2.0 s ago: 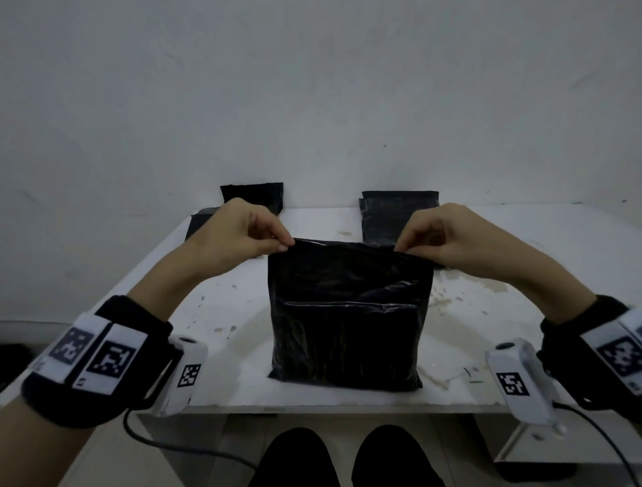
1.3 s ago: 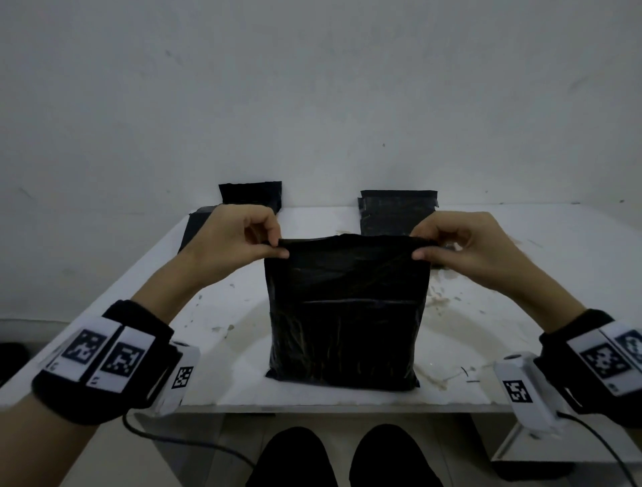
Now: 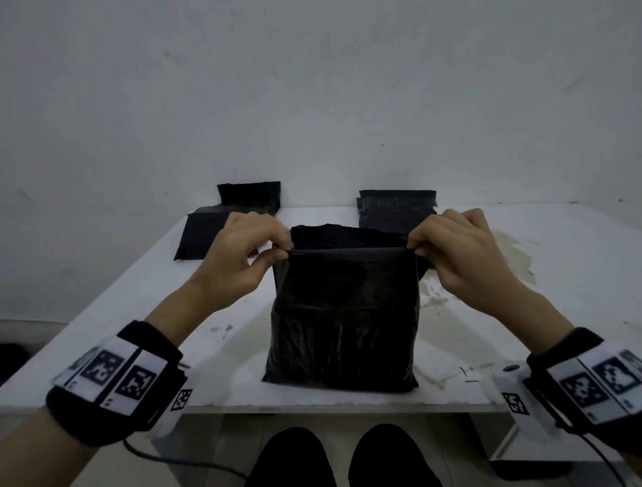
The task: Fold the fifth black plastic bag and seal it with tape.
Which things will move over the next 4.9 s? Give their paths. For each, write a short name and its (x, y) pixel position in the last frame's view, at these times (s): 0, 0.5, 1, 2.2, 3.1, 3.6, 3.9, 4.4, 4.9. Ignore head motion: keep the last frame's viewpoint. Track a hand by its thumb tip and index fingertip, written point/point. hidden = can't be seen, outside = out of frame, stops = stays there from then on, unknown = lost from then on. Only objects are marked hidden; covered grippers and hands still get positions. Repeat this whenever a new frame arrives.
black plastic bag package: (344, 313) (340, 324) (339, 325) (341, 330) (339, 337) (339, 318) stops
left hand: (288, 245)/(288, 248) (289, 268)/(290, 251) (290, 268)/(284, 257) (289, 271)/(288, 266) (293, 277)/(282, 288) (286, 258)/(298, 251) (288, 243)/(297, 248) (296, 238)/(297, 233) (301, 235)/(297, 232)
right hand: (426, 243)/(414, 245) (412, 250)/(418, 260) (405, 258)/(424, 263) (406, 259)/(424, 271) (371, 271)/(387, 288) (390, 263)/(383, 258) (405, 258)/(406, 247) (377, 227)/(382, 251) (367, 247)/(370, 260)

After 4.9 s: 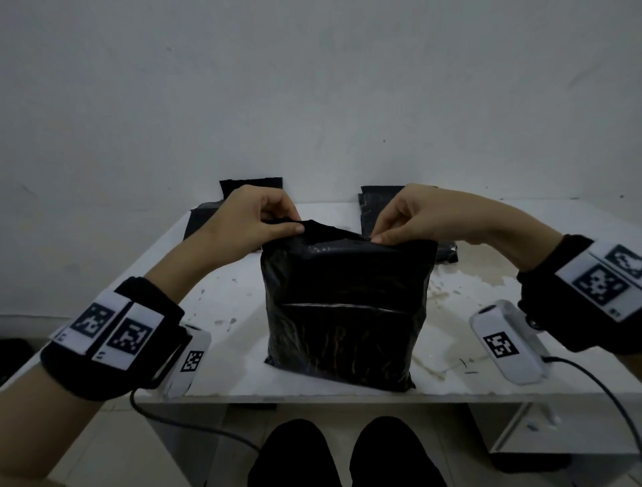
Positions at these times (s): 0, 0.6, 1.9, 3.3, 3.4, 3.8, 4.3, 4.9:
left hand: (305, 228)/(301, 225) (301, 238)/(299, 233) (283, 237)/(297, 238) (303, 249)/(297, 252) (305, 247)/(297, 249) (297, 244)/(283, 250) (290, 242)/(265, 245) (282, 237)/(284, 231)
right hand: (370, 239)/(373, 252) (388, 241)/(387, 239) (400, 271)/(402, 255) (408, 238)/(420, 250) (409, 238)/(417, 246) (412, 237)/(424, 237) (411, 230)/(417, 235) (428, 249)/(420, 236)

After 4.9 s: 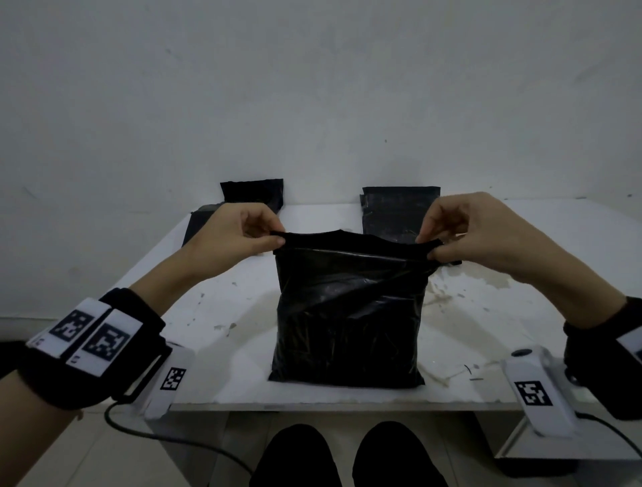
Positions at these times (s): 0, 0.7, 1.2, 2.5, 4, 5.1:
black plastic bag package: (348, 311) (347, 317) (348, 317) (342, 311) (341, 299) (337, 277)
left hand: (280, 242)/(282, 236) (304, 245)/(294, 247) (302, 235)/(305, 234) (276, 248)/(275, 242) (276, 242)/(286, 223) (278, 231)/(278, 204)
right hand: (430, 254)/(422, 240) (383, 211)/(396, 248) (357, 256)/(371, 270) (407, 245)/(407, 250) (400, 227)/(402, 238) (397, 216)/(397, 221)

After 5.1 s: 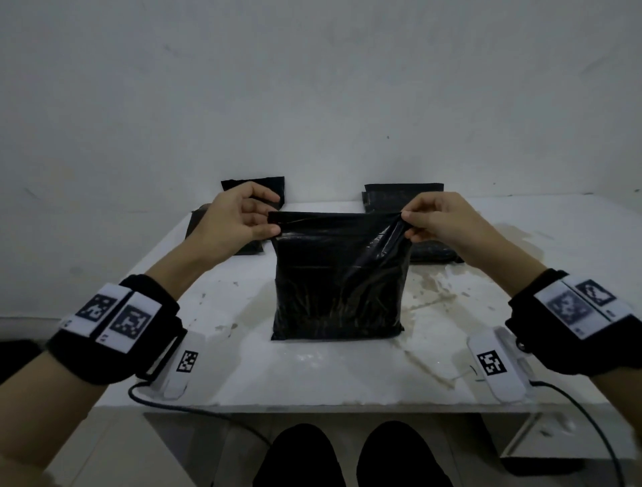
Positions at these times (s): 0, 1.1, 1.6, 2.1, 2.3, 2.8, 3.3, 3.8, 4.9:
black plastic bag package: (339, 276) (339, 280) (339, 280) (336, 276) (335, 272) (334, 283) (334, 297) (337, 306) (342, 369)
left hand: (279, 230)/(279, 203) (270, 231)/(273, 230) (286, 237)/(271, 237) (268, 223)/(272, 216) (276, 215)/(278, 217) (276, 246)/(280, 250) (282, 267)/(285, 268) (313, 283)/(319, 253) (316, 374)/(327, 342)
right hand: (400, 213)/(401, 218) (401, 220)/(401, 225) (403, 221)/(402, 224) (397, 219)/(397, 220) (387, 210)/(389, 214) (389, 249)/(392, 247) (382, 272)/(387, 272) (380, 299)/(381, 296) (368, 372)/(408, 375)

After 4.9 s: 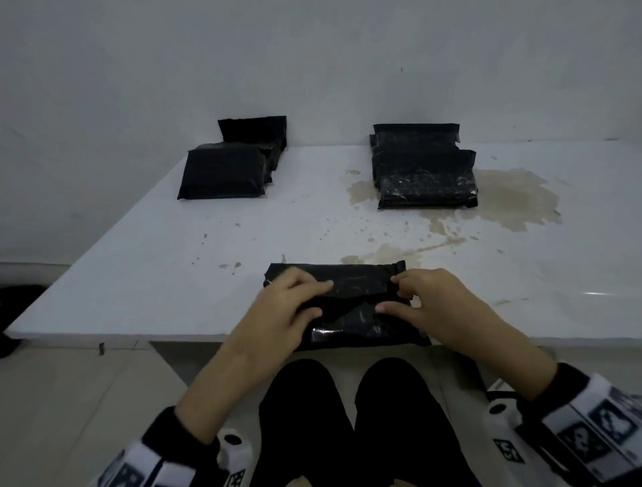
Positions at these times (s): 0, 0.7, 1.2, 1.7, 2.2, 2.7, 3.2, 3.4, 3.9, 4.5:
black plastic bag package: (346, 304) (340, 306) (336, 308) (334, 310) (343, 308) (340, 309) (342, 307) (343, 309) (336, 307) (342, 304)
left hand: (320, 308)/(332, 278) (310, 285)/(318, 280) (284, 292)/(297, 288) (280, 301)/(284, 300) (357, 330)/(340, 287) (337, 351)/(305, 308) (330, 329)/(309, 309) (333, 333)/(309, 310) (333, 332)/(307, 310) (327, 331)/(314, 306)
right hand: (373, 307)/(412, 311) (379, 300)/(379, 293) (377, 292)/(371, 294) (364, 344)/(365, 296) (369, 340)/(364, 296) (374, 338)/(384, 301) (438, 241)/(428, 254) (389, 253)/(396, 245) (356, 269)/(371, 241) (331, 309)/(322, 303)

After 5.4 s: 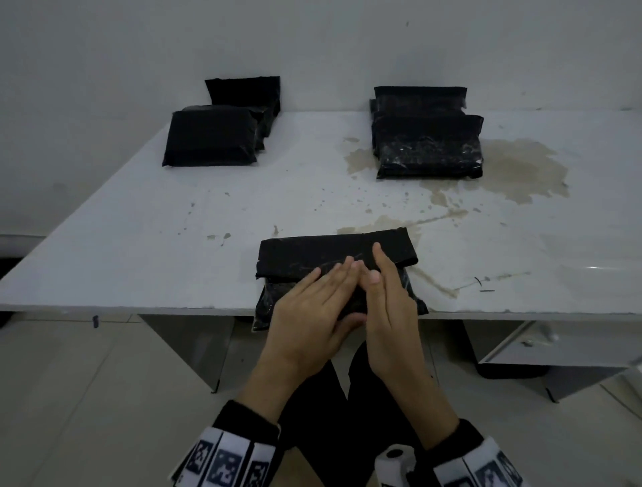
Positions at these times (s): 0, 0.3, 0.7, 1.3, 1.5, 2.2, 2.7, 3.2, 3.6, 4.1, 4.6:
black plastic bag package: (339, 273) (335, 275) (329, 270) (326, 272) (328, 272) (326, 274) (378, 269) (423, 249) stops
left hand: (366, 296)/(357, 266) (370, 304)/(357, 276) (367, 297)/(349, 270) (363, 297)/(346, 274) (365, 298)/(348, 271) (365, 290)/(351, 264) (421, 285)/(404, 265) (459, 261)/(442, 253) (441, 272)/(442, 250) (460, 263)/(442, 253) (463, 263)/(442, 253)
right hand: (371, 266)/(363, 241) (402, 227)/(438, 216) (440, 261)/(423, 244) (395, 236)/(401, 262) (398, 245)/(403, 268) (403, 268)/(385, 257) outside/(632, 249) (550, 243)/(523, 217) (555, 244)/(539, 238) (556, 253)/(535, 232) (564, 246)/(547, 247)

